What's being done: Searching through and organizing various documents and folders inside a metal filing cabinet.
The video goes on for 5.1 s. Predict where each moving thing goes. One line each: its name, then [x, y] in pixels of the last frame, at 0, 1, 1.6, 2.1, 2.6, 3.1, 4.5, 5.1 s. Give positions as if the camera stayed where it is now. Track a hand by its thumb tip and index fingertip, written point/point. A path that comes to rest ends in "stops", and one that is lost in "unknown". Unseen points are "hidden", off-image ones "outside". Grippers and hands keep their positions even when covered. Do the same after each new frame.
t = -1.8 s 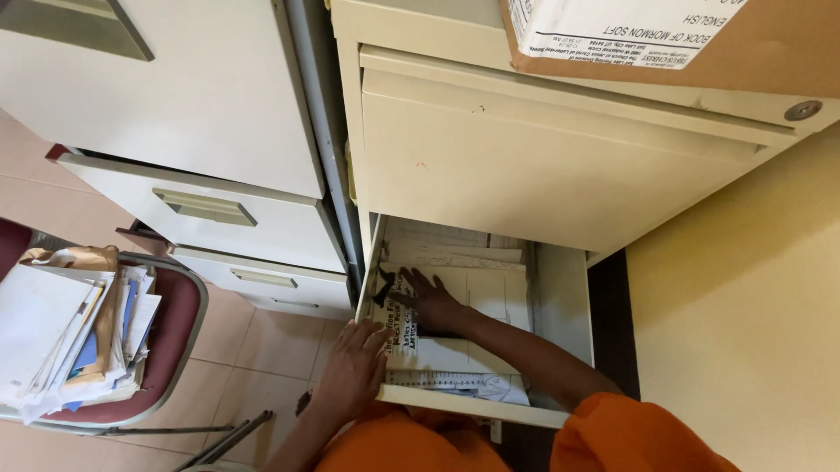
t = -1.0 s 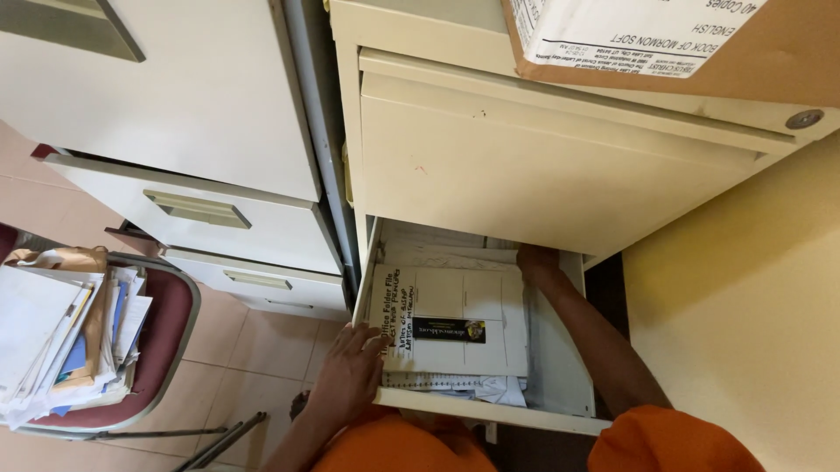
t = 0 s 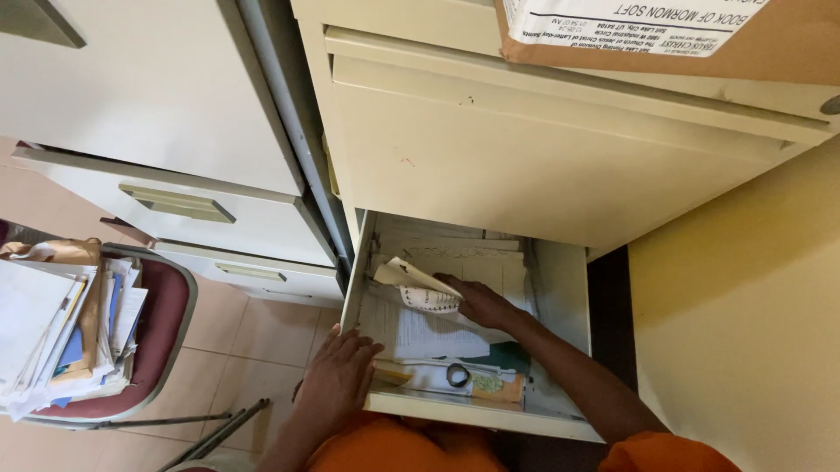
black and gold bookmark: [450, 323] [447, 319] hidden hidden [442, 314] [443, 324] [438, 298] [435, 284]
cream office folder with handwriting: [449, 278] [443, 301] [444, 273] [449, 278] [447, 286] [444, 295] stops
bundle of papers with perforated edge: [430, 300] hidden [418, 291] [417, 311] [441, 359] stops
left hand: [372, 365]/[378, 346] [374, 367]/[381, 348] [376, 360]/[383, 340] [377, 350]/[382, 334] [371, 350]/[378, 333] [370, 352]/[380, 334] [370, 352]/[380, 334] [383, 341]/[384, 324]
right hand: [453, 306]/[432, 277] [427, 364]/[421, 348] [454, 318]/[416, 299] [445, 328]/[416, 321] [444, 361]/[406, 342] [481, 336]/[487, 327] [442, 331]/[429, 323] [463, 341]/[466, 337]

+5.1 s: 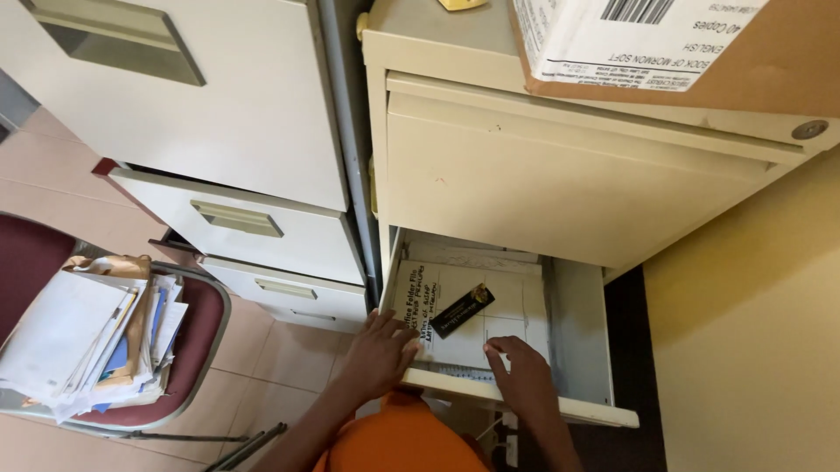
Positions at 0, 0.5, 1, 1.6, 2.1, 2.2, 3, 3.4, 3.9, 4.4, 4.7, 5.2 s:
cream metal filing drawer (second tier): [499, 341] [487, 338] [465, 334] [477, 301] [465, 287] [464, 283] [473, 275] [460, 264] [439, 272] [411, 349] [395, 423] [408, 414]
left hand: [413, 345]/[413, 331] [367, 340]/[373, 306] [349, 366]/[371, 312] [369, 354]/[384, 298] [380, 276]/[396, 255] [377, 280]/[394, 252] [294, 280]/[285, 230] [274, 289]/[275, 245] [258, 334]/[265, 295] [283, 368]/[281, 321] [313, 448]/[329, 392] [366, 456]/[389, 411]
right hand: [488, 347]/[490, 346] [504, 341]/[509, 334] [450, 397]/[491, 401] [434, 363]/[470, 348] [444, 320]/[470, 293] [445, 308]/[472, 285] [445, 283]/[477, 262] [477, 267]/[473, 262] [463, 268]/[461, 268] [449, 363]/[446, 358] [436, 448]/[432, 441] [433, 463]/[427, 452]

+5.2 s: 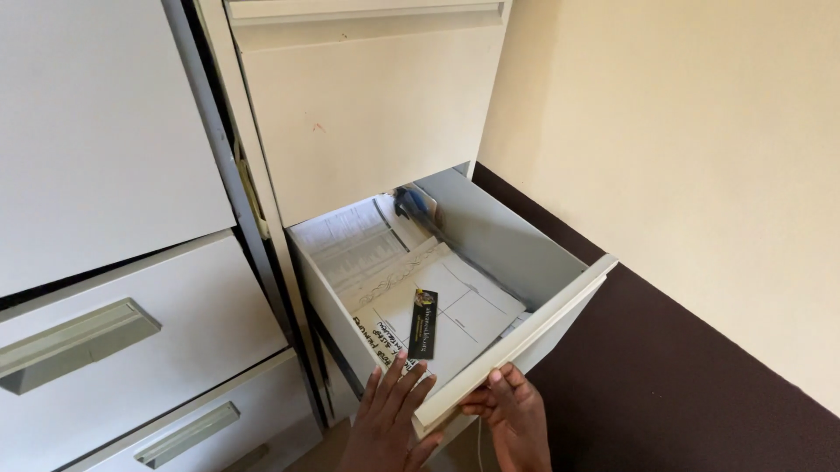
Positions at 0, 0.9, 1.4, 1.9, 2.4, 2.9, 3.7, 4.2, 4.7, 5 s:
cream metal filing drawer (second tier): [459, 308] [464, 330] [433, 296] [397, 264] [357, 231] stops
cream metal filing drawer (third tier): [391, 340] [391, 340] [391, 340] [391, 340] [394, 342] [412, 345] [435, 370] [441, 391] [448, 401] [443, 399]
left hand: [444, 436]/[428, 375] outside/[257, 426] outside/[277, 459] outside/[341, 426] outside/[355, 417] outside/[345, 433] outside/[353, 426] outside/[353, 422] outside/[343, 410] outside/[343, 409]
right hand: [498, 370]/[485, 373] [425, 434]/[463, 386] [404, 346]/[400, 301] [390, 308]/[372, 268] [407, 300]/[404, 310] [414, 320]/[409, 327] [478, 394]/[474, 406] [507, 433]/[502, 438] [516, 467]/[523, 469] [514, 470]/[521, 471]

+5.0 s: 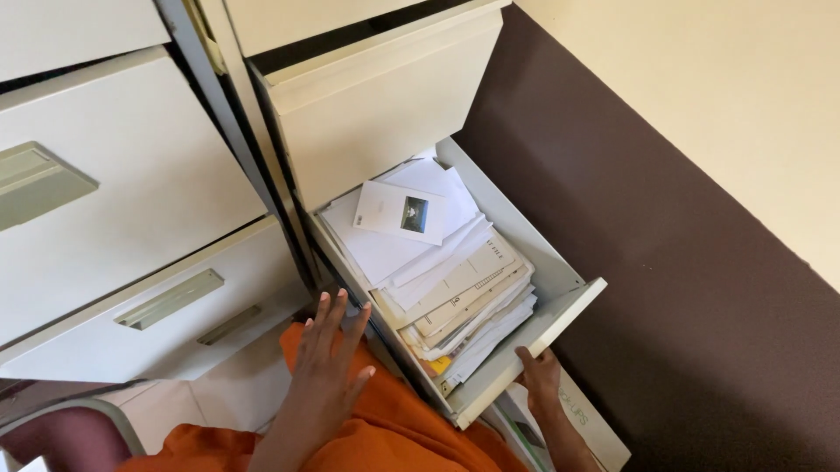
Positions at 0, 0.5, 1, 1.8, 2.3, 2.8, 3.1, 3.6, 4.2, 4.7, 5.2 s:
white booklet with temple picture: [400, 212] [400, 212] [400, 207] [490, 256] [466, 285] [471, 278] stops
sheaf of white paper sheets: [404, 233] [404, 233] [404, 233] [404, 233] [404, 233] [400, 223] [401, 222] [403, 212] [400, 191] [397, 182] [395, 208]
right hand: [518, 348]/[523, 347] [492, 292]/[534, 259] [412, 231]/[403, 206] [505, 284]/[514, 265] [442, 282]/[451, 271] [426, 238]/[428, 241] [428, 234]/[434, 237] [440, 211]/[438, 208] [422, 188]/[410, 185] [410, 182]/[415, 188] [417, 189]/[424, 208]

